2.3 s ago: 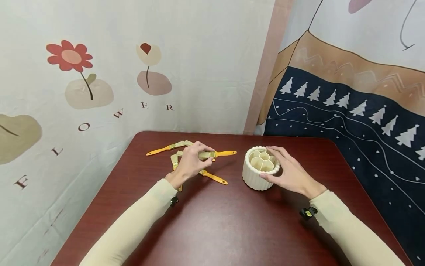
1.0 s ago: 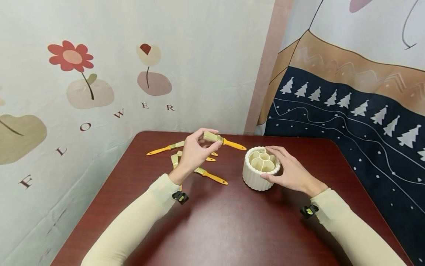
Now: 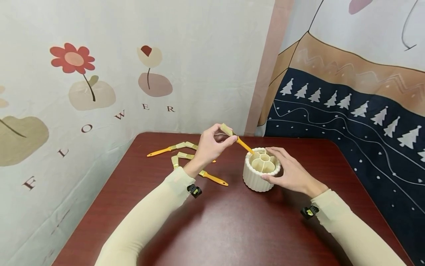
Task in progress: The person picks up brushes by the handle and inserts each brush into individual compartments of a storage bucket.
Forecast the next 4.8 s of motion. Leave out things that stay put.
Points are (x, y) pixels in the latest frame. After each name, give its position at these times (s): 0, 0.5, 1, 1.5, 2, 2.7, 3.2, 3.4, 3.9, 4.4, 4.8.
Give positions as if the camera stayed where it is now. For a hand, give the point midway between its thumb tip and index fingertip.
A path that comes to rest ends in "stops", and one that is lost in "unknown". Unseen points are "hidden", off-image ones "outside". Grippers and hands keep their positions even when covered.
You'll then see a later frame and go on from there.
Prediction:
yellow-handled brush: (238, 140) (243, 143) (247, 146) (251, 149) (252, 152) (252, 154) (252, 155) (252, 155) (255, 152) stops
left hand: (228, 136) (234, 135) (241, 138) (245, 141) (246, 144) (246, 147) (246, 148) (246, 148) (239, 148) (224, 155) (214, 162)

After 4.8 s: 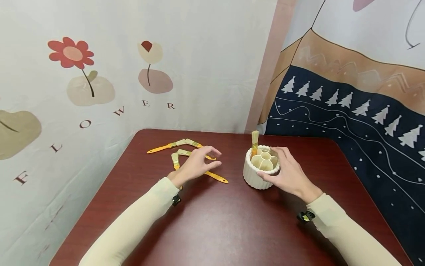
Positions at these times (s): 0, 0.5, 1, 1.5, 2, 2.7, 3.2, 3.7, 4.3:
yellow-handled brush: (209, 174) (209, 174) (207, 173) (207, 172) (208, 173) (210, 170) (212, 165) (213, 160) (213, 153)
left hand: (214, 160) (204, 166) (199, 170) (198, 170) (198, 172) (197, 169) (198, 165) (199, 161) (201, 155)
right hand: (259, 161) (259, 161) (260, 160) (259, 160) (266, 154) (266, 156) stops

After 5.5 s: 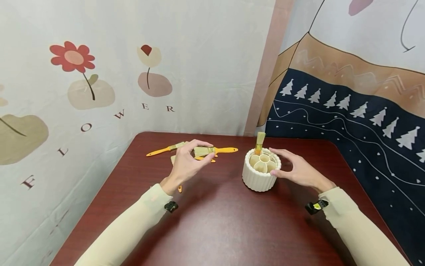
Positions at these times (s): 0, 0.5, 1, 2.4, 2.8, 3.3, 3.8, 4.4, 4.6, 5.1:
yellow-handled brush: (216, 151) (222, 149) (227, 147) (242, 148) (244, 149) (247, 152) (249, 155) (251, 157) stops
left hand: (208, 151) (214, 149) (221, 146) (235, 143) (238, 144) (242, 146) (244, 149) (247, 153) stops

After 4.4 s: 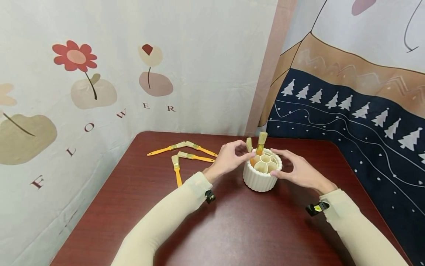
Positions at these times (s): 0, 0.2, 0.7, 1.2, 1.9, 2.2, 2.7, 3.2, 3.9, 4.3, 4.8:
left hand: (247, 153) (247, 153) (247, 154) (245, 154) (237, 154) (233, 154) (226, 155) (218, 157) (205, 162) (197, 164) (187, 164)

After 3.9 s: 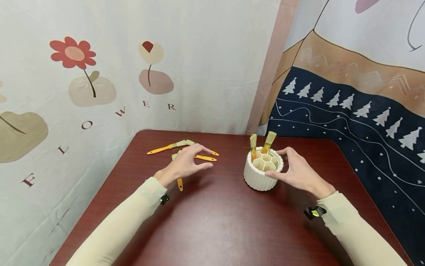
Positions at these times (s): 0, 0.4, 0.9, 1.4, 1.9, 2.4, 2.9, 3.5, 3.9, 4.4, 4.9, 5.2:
yellow-handled brush: (179, 173) (179, 173) (179, 173) (179, 173) (178, 171) (179, 172) (180, 172) (180, 171) (182, 168) (184, 161) (184, 158) (184, 156)
left hand: (206, 161) (198, 162) (187, 163) (177, 164) (172, 164) (172, 166) (171, 169) (168, 170) (170, 167) (172, 162) (174, 158) (174, 157)
right hand: (266, 163) (266, 163) (265, 164) (265, 165) (268, 160) (272, 155) (271, 157) stops

